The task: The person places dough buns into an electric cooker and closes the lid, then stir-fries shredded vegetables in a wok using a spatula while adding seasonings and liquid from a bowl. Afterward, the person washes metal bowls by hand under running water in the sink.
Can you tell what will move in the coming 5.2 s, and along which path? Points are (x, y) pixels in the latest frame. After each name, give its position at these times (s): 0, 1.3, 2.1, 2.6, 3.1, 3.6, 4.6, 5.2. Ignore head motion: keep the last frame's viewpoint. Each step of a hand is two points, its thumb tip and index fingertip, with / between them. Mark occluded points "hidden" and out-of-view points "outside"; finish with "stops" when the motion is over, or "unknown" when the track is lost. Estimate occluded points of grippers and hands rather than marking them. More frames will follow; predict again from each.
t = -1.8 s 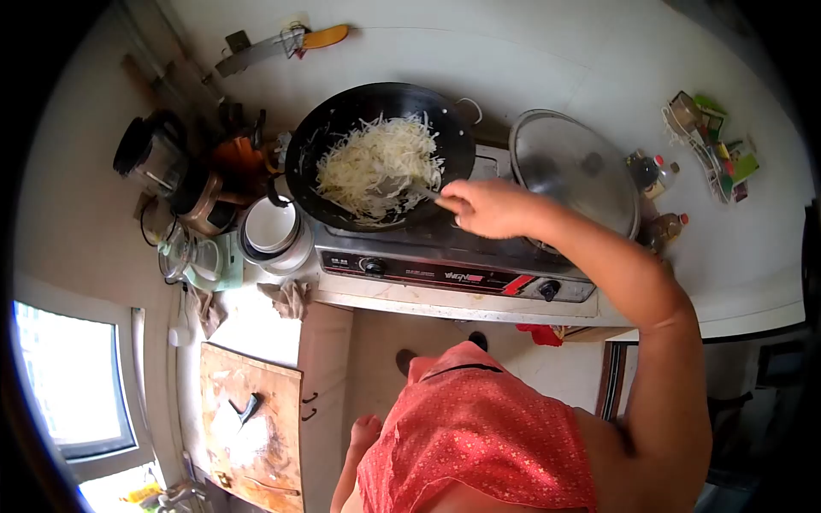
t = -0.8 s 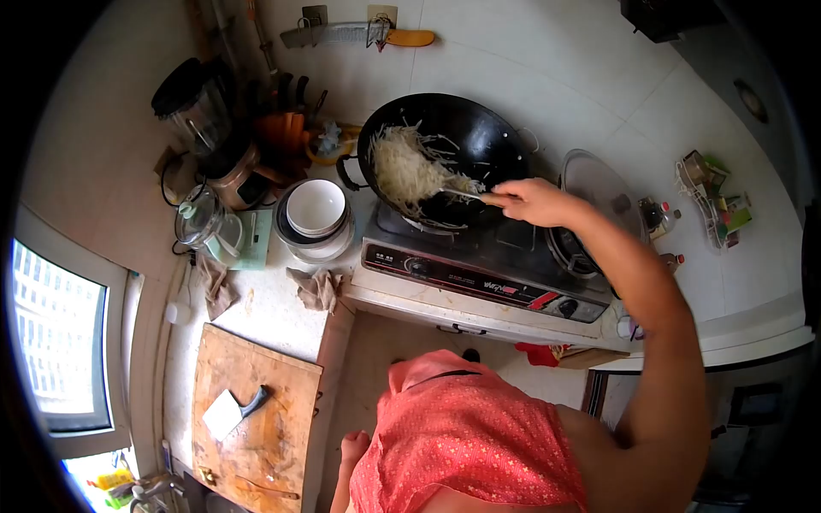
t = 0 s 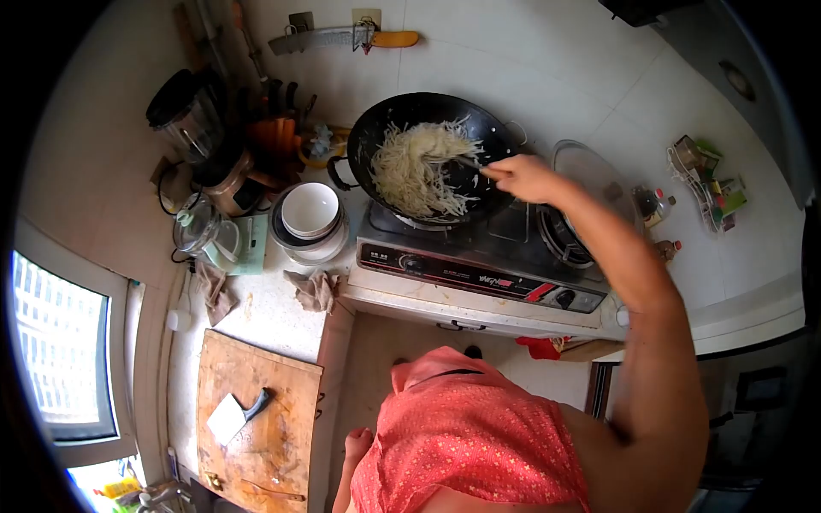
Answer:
metal spatula with wooden handle: (467, 163) (525, 173) (452, 172) (477, 191) (473, 157) (451, 168) (446, 129) (441, 145)
pile of shredded vegetables: (421, 168) (426, 173) (408, 156) (430, 163) (426, 178) (413, 162) (433, 172) (445, 178)
left hand: (366, 431)/(370, 439) (364, 433)/(368, 440) (369, 433)/(372, 437) (371, 436)/(372, 438) (372, 441)/(373, 443) (370, 437)/(377, 442) (379, 445)/(379, 447) (390, 450)/(390, 451)
right hand: (491, 194)/(481, 179) (560, 175)/(543, 165) (496, 191)/(483, 176) (545, 197)/(517, 181) (527, 149)/(515, 147) (496, 185)/(485, 172) (490, 132)/(476, 130) (500, 111)/(486, 107)

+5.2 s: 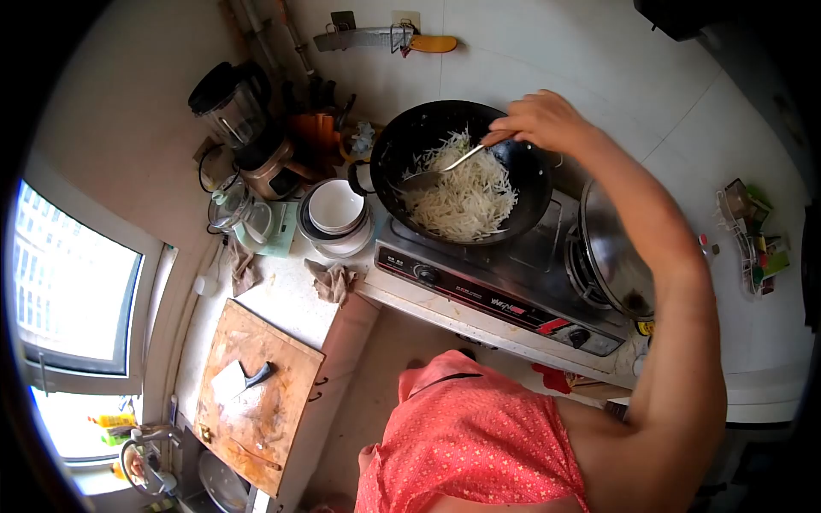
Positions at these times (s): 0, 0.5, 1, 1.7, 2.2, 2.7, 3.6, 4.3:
metal spatula with wooden handle: (462, 159) (483, 154) (483, 195) (522, 191) (519, 222) (489, 159) (480, 216) (518, 203)
pile of shredded vegetables: (462, 194) (451, 193) (430, 191) (445, 186) (444, 189) (461, 179) (430, 191) (450, 175)
left hand: (379, 444)/(379, 445) (384, 444)/(384, 445) (382, 440)/(382, 442) (371, 435)/(370, 437) (367, 432)/(367, 432) (371, 437)/(372, 439) (382, 444)/(380, 441) (356, 477)/(355, 474)
right hand: (529, 128)/(513, 123) (535, 145)/(532, 136) (523, 211)/(514, 200) (559, 206)/(544, 187) (548, 228)/(536, 216) (498, 175)/(491, 169) (538, 247)/(520, 219) (500, 194)/(492, 171)

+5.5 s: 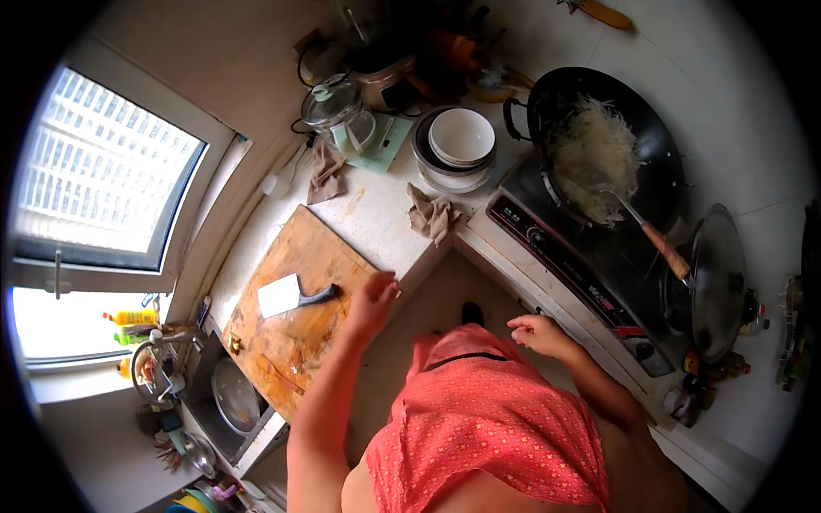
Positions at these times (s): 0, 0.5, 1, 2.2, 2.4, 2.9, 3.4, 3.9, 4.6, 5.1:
small stainless steel bowl: (457, 144) (457, 144) (443, 138) (344, 236) (331, 266) (325, 294) (287, 350) (255, 423) (225, 441) (213, 422)
white ceramic bowl: (462, 136) (462, 136) (462, 135) (452, 136) (445, 141) (449, 138) (446, 142) (433, 155) stops
left hand: (395, 277)/(394, 268) (411, 153)/(407, 154) (421, 147)/(414, 154) (323, 267)/(329, 260) (320, 295)/(322, 290) (317, 329)/(319, 325) (295, 377)/(296, 374) (272, 440)/(271, 435) (243, 454)/(245, 455) (228, 429)/(229, 430)
right hand: (513, 338)/(508, 326) (473, 207)/(475, 194) (447, 162)/(445, 158) (442, 163)/(444, 152) (444, 165)/(442, 156) (434, 163)/(441, 154) (433, 162)/(446, 155) (368, 283)/(361, 274) (213, 352)/(192, 347) (213, 353)/(198, 346)

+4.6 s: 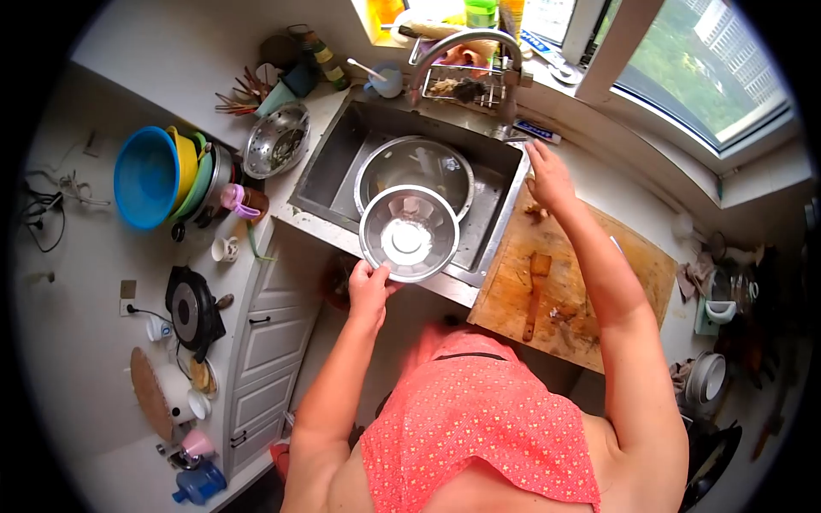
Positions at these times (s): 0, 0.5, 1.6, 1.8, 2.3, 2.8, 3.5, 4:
small stainless steel bowl: (408, 233) (397, 181) (376, 170) (360, 147) (399, 175) stops
left hand: (387, 262)/(386, 265) (383, 202)/(380, 203) (353, 174)/(349, 172) (341, 162)/(337, 162) (375, 189)/(364, 194) (375, 190)/(367, 192) stops
right hand: (531, 179)/(527, 143) (513, 169)/(513, 141) (512, 178)/(517, 143) (514, 176)/(519, 142) (513, 180)/(517, 144) (508, 181)/(516, 146) (499, 183)/(512, 146) (500, 185)/(514, 147)

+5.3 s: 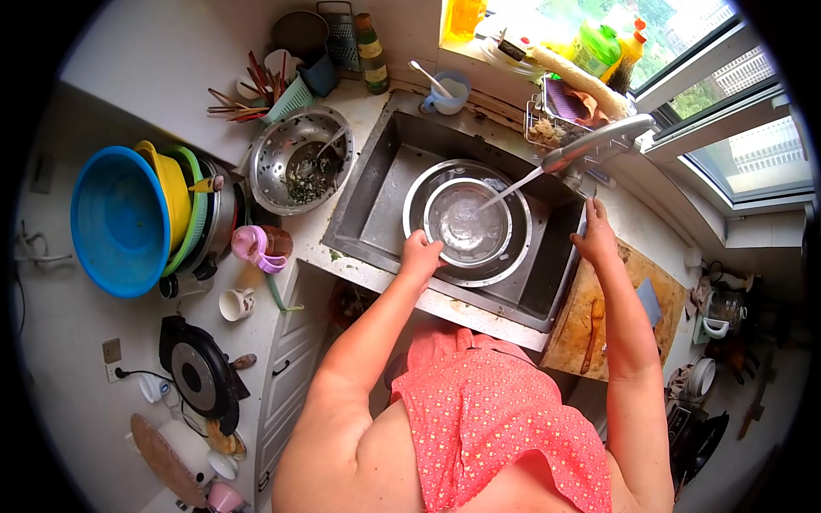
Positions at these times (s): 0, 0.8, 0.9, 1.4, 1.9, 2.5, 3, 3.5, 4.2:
small stainless steel bowl: (467, 223) (466, 221) (466, 221) (469, 219) (470, 218) (479, 220) (568, 280) (672, 394) (722, 428)
metal faucet lever: (584, 191) (584, 191) (584, 191) (584, 191) (583, 196) (583, 195) (623, 210) hidden hidden
left hand: (441, 244)/(433, 246) (440, 242)/(432, 244) (440, 242)/(432, 243) (439, 242)/(434, 241) (436, 242)/(435, 237) (440, 242)/(437, 239) (502, 279)/(502, 279) (654, 369)/(658, 366) (730, 413)/(730, 412)
right hand: (574, 237)/(590, 198) (575, 238)/(591, 199) (574, 238)/(590, 199) (576, 237)/(591, 199) (580, 225)/(583, 207) (583, 209)/(583, 204) (608, 336)/(610, 328) (553, 463)/(556, 458) (555, 480)/(555, 477)

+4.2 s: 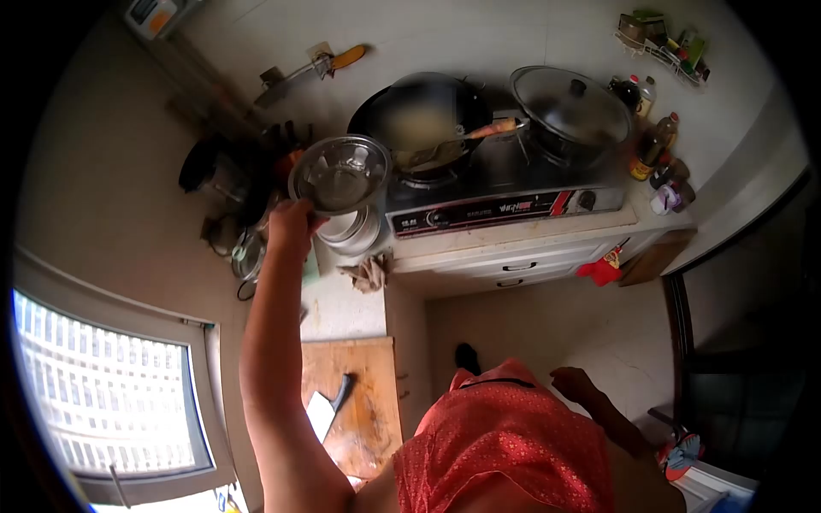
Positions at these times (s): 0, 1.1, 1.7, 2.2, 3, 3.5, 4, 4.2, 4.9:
metal spatula with wooden handle: (459, 139) (459, 139) (435, 140) (436, 125) (443, 81) (409, 97) (426, 93) (457, 77) (444, 124)
small stainless steel bowl: (340, 176) (363, 93) (259, 344) (290, 427) (296, 439) stops
pile of shredded vegetables: (425, 136) (425, 136) (425, 136) (409, 143) (416, 149) (420, 148) (422, 145) (421, 145) (414, 138)
left hand: (306, 198)/(307, 198) (339, 109)/(331, 110) (269, 379)/(269, 381) (309, 455)/(313, 448) (342, 470)/(346, 462) (381, 453)/(386, 450) (404, 446)/(410, 442) (409, 442)/(412, 442) (412, 440)/(418, 440)
right hand: (553, 383)/(552, 377) (547, 172)/(543, 144) (505, 116)/(495, 109) (467, 109)/(467, 104) (476, 63)/(458, 64) (442, 59)/(425, 62) (466, 56)/(452, 54) (481, 61)/(478, 61) (461, 99)/(452, 98)

